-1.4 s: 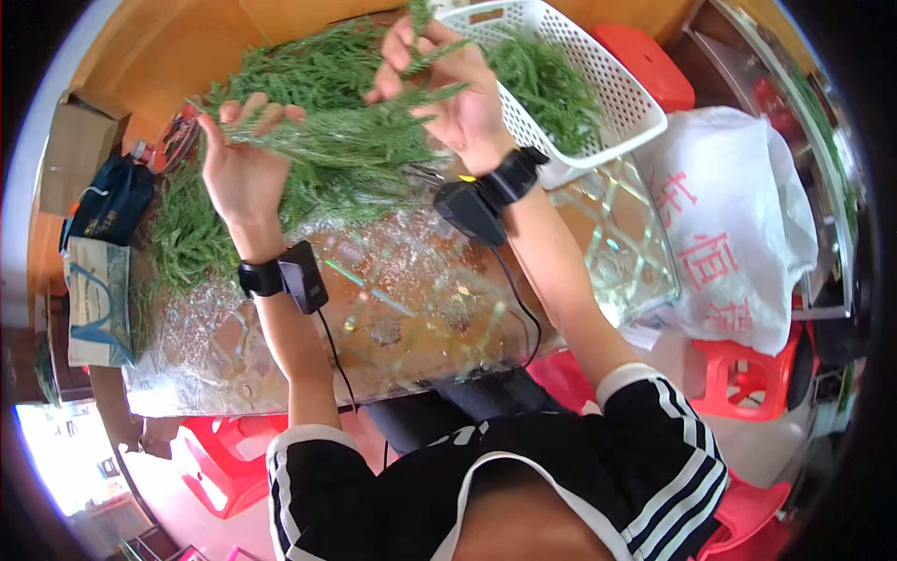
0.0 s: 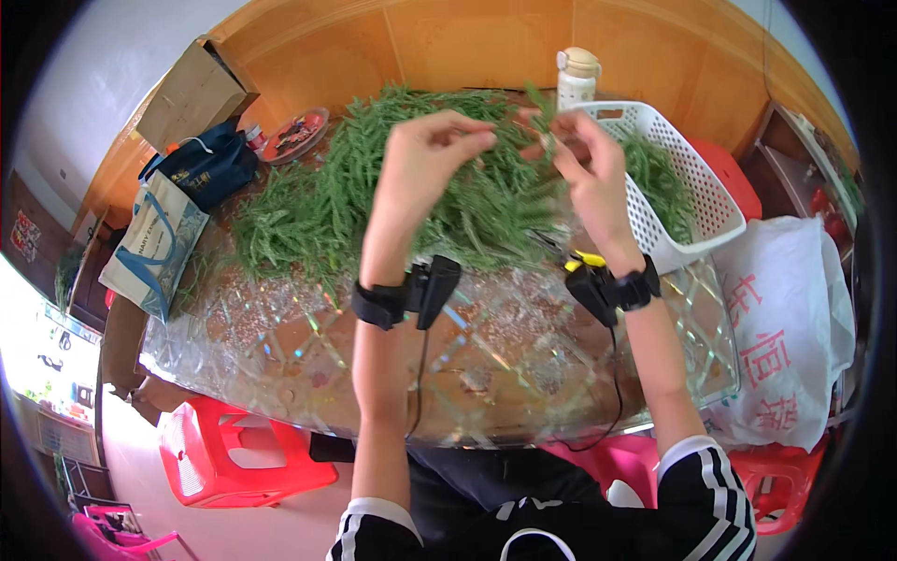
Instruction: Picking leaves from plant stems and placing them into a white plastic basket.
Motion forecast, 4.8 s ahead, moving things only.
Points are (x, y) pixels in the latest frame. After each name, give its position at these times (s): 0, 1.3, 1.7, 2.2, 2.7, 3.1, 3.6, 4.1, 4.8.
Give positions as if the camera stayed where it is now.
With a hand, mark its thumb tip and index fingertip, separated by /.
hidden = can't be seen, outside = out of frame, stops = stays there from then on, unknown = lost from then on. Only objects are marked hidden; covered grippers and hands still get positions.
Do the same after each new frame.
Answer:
green leafy sprig: (537, 133) (525, 128) (530, 128) (547, 127) (533, 171) (535, 174) (522, 144) (540, 151) (561, 141)
left hand: (486, 138)/(487, 131) (501, 142)/(500, 130) (501, 143)/(502, 126) (382, 93)/(442, 92) (337, 206)/(368, 194) (380, 215)/(386, 204) (392, 181)/(393, 164) (524, 159)/(520, 151) (534, 150)/(541, 145)
right hand: (543, 145)/(544, 142) (533, 140)/(537, 137) (541, 133)/(542, 126) (556, 116)/(562, 123) (562, 114)/(576, 120) (564, 118)/(577, 125) (546, 142)/(549, 140) (557, 148)/(556, 141) (565, 135)/(573, 134)

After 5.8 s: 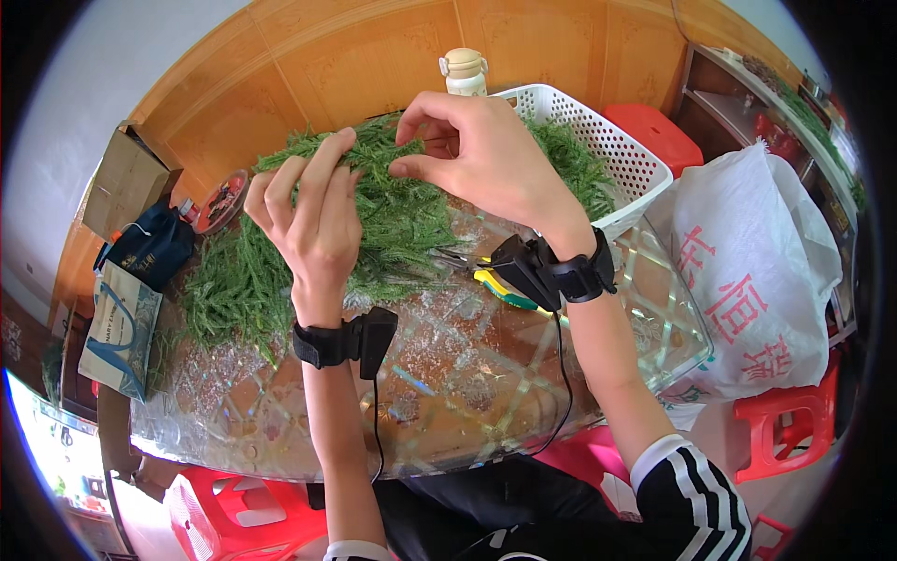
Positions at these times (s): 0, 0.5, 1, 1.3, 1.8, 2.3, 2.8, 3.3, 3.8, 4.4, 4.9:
green leafy sprig: (381, 161) (384, 157) (373, 157) (371, 155) (364, 137) (377, 143) (372, 182) (387, 193) (431, 217) (446, 308) (449, 322)
left hand: (354, 170)/(343, 170) (349, 170)/(341, 171) (359, 170)/(354, 161) (357, 159)/(356, 143) (350, 157)/(340, 152) (371, 161)/(362, 170) (351, 171)/(340, 177) (372, 178)/(358, 171) (410, 213)/(417, 179) (417, 296)/(435, 277) (424, 313)/(439, 296)
right hand: (401, 169)/(417, 144) (406, 163)/(413, 141) (386, 172)/(376, 139) (384, 160)/(370, 135) (387, 142)/(379, 121) (396, 133)/(390, 117) (391, 181)/(384, 160) (399, 173)/(390, 183) (426, 196)/(423, 200) (455, 288)/(445, 277) (462, 299)/(455, 294)

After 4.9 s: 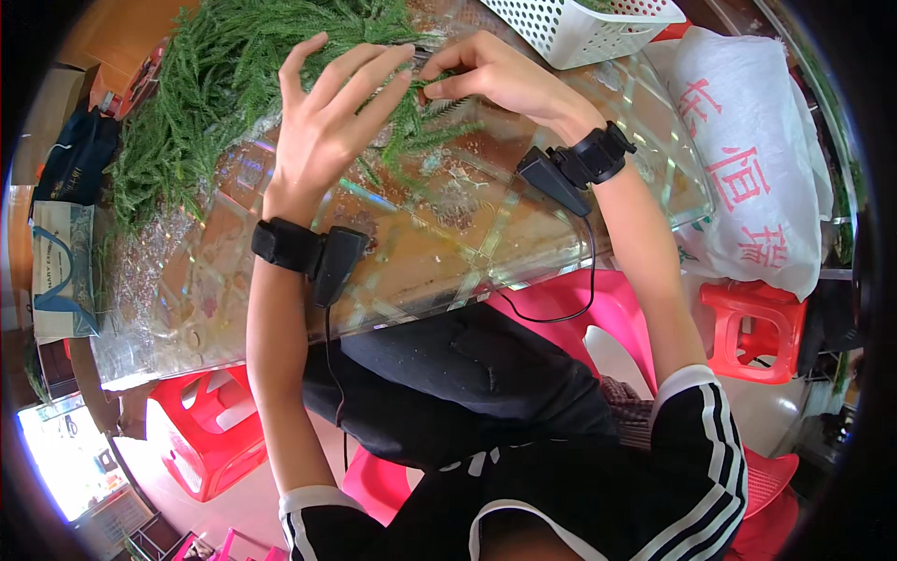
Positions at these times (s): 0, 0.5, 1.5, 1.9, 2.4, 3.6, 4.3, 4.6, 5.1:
green leafy sprig: (411, 119) (404, 125) (390, 68) (388, 68) (385, 95) (399, 134) (408, 133) (392, 112) (372, 87)
left hand: (377, 106)/(398, 80) (383, 108)/(379, 97) (381, 80)/(364, 75) (382, 83)/(363, 80) (366, 88)/(356, 83) (367, 109)/(395, 76) (374, 111)/(403, 98) (376, 91)/(378, 86) (376, 87)/(364, 78)
right hand: (427, 92)/(417, 90) (418, 102)/(404, 85) (422, 59)/(413, 36) (417, 69)/(409, 50) (409, 83)/(400, 64) (408, 100)/(392, 95) (416, 114)/(405, 111) (409, 103)/(399, 90) (399, 85)/(387, 56)

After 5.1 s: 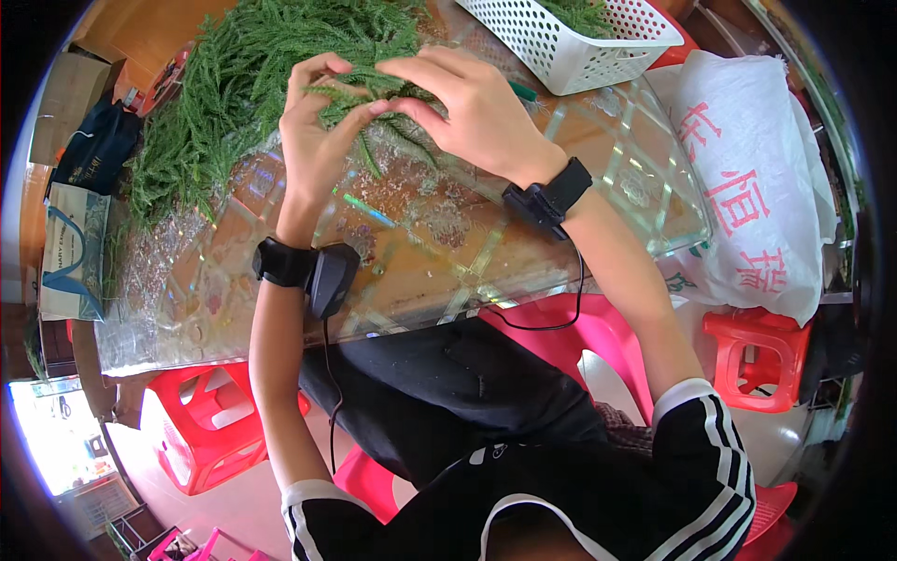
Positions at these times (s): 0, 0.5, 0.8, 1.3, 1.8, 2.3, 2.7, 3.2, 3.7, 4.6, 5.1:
green leafy sprig: (378, 109) (373, 91) (374, 99) (366, 106) (376, 114) (380, 103) (387, 118) (393, 125) (393, 124) (401, 95) (393, 100)
left hand: (383, 110)/(371, 100) (347, 115)/(351, 93) (346, 129)/(372, 116) (343, 132)/(356, 101) (352, 123)/(364, 101) (380, 112)/(368, 102) (378, 108)/(379, 125) (388, 104)/(383, 128) (376, 98)/(376, 124) (382, 106)/(367, 97) (386, 106)/(387, 118)
right hand: (403, 108)/(391, 81) (407, 91)/(402, 52) (408, 92)/(409, 83) (392, 115)/(398, 86) (400, 117)/(389, 96) (409, 112)/(406, 99) (410, 118)/(406, 107) (410, 115)/(407, 102) (414, 115)/(417, 97) (426, 105)/(439, 83) (420, 90)/(404, 58)

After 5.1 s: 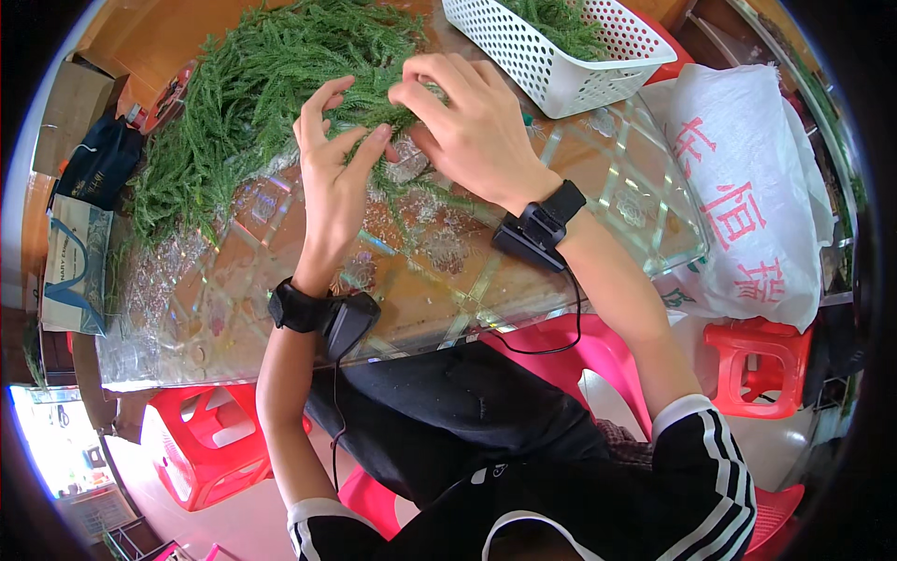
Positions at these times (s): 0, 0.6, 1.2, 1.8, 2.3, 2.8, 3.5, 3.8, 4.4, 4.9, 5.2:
green leafy sprig: (392, 129) (391, 125) (393, 133) (399, 165) (424, 196) (435, 199) (421, 183) (413, 178) (431, 202) (417, 187) (404, 178)
left hand: (386, 135)/(386, 146) (382, 131)/(385, 150) (383, 138)/(366, 136) (376, 144)/(365, 132) (386, 170)/(408, 142) (388, 173)/(412, 154) (388, 162)/(393, 142) (383, 162)/(388, 137) (391, 178)/(411, 151) (378, 150)/(381, 131) (376, 145)/(373, 130)
right hand: (419, 119)/(403, 87) (417, 120)/(407, 103) (419, 127)/(403, 112) (411, 138)/(389, 144) (416, 158)/(412, 163) (424, 159)/(422, 168) (419, 143)/(419, 150) (420, 141)/(422, 153) (426, 156)/(424, 171) (417, 137)/(405, 144) (404, 144)/(393, 152)

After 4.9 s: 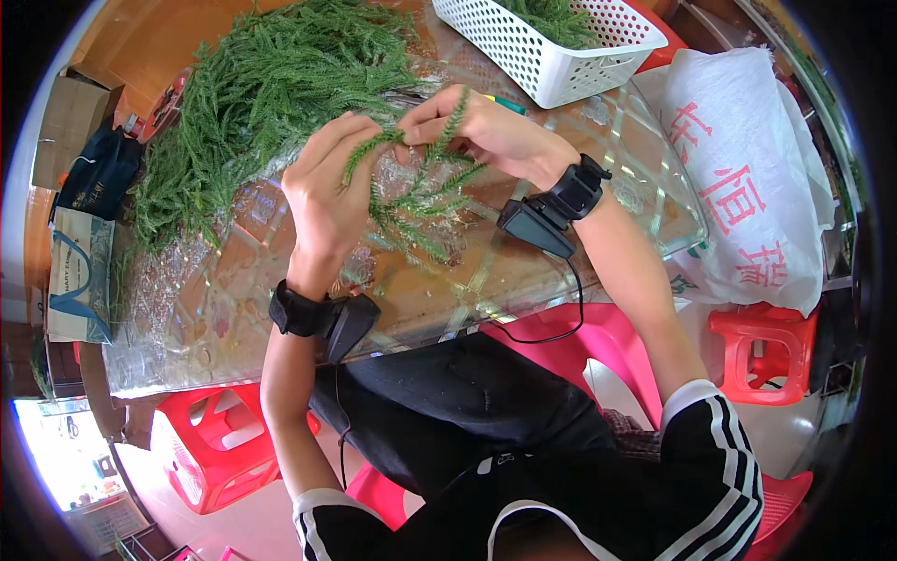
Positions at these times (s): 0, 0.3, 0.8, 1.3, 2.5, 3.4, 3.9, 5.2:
green leafy sprig: (409, 182) (395, 174) (373, 170) (344, 175) (385, 179) (364, 116) (348, 131) (356, 130)
yellow and green handled pliers: (462, 100) (462, 100) (462, 100) (462, 100) (462, 100) (448, 107) (462, 65) (463, 80)
left hand: (369, 148)/(371, 130) (367, 143)/(363, 128) (362, 132)/(362, 136) (334, 144)/(340, 149) (357, 122)/(392, 160) (338, 119)/(357, 104) (311, 124)/(329, 123) (347, 124)/(344, 143)
right hand: (407, 134)/(395, 141) (394, 141)/(384, 149) (390, 140)/(389, 138) (365, 154)/(368, 151) (430, 154)/(403, 126) (461, 121)/(467, 105) (481, 72)/(456, 71) (473, 122)/(457, 63)

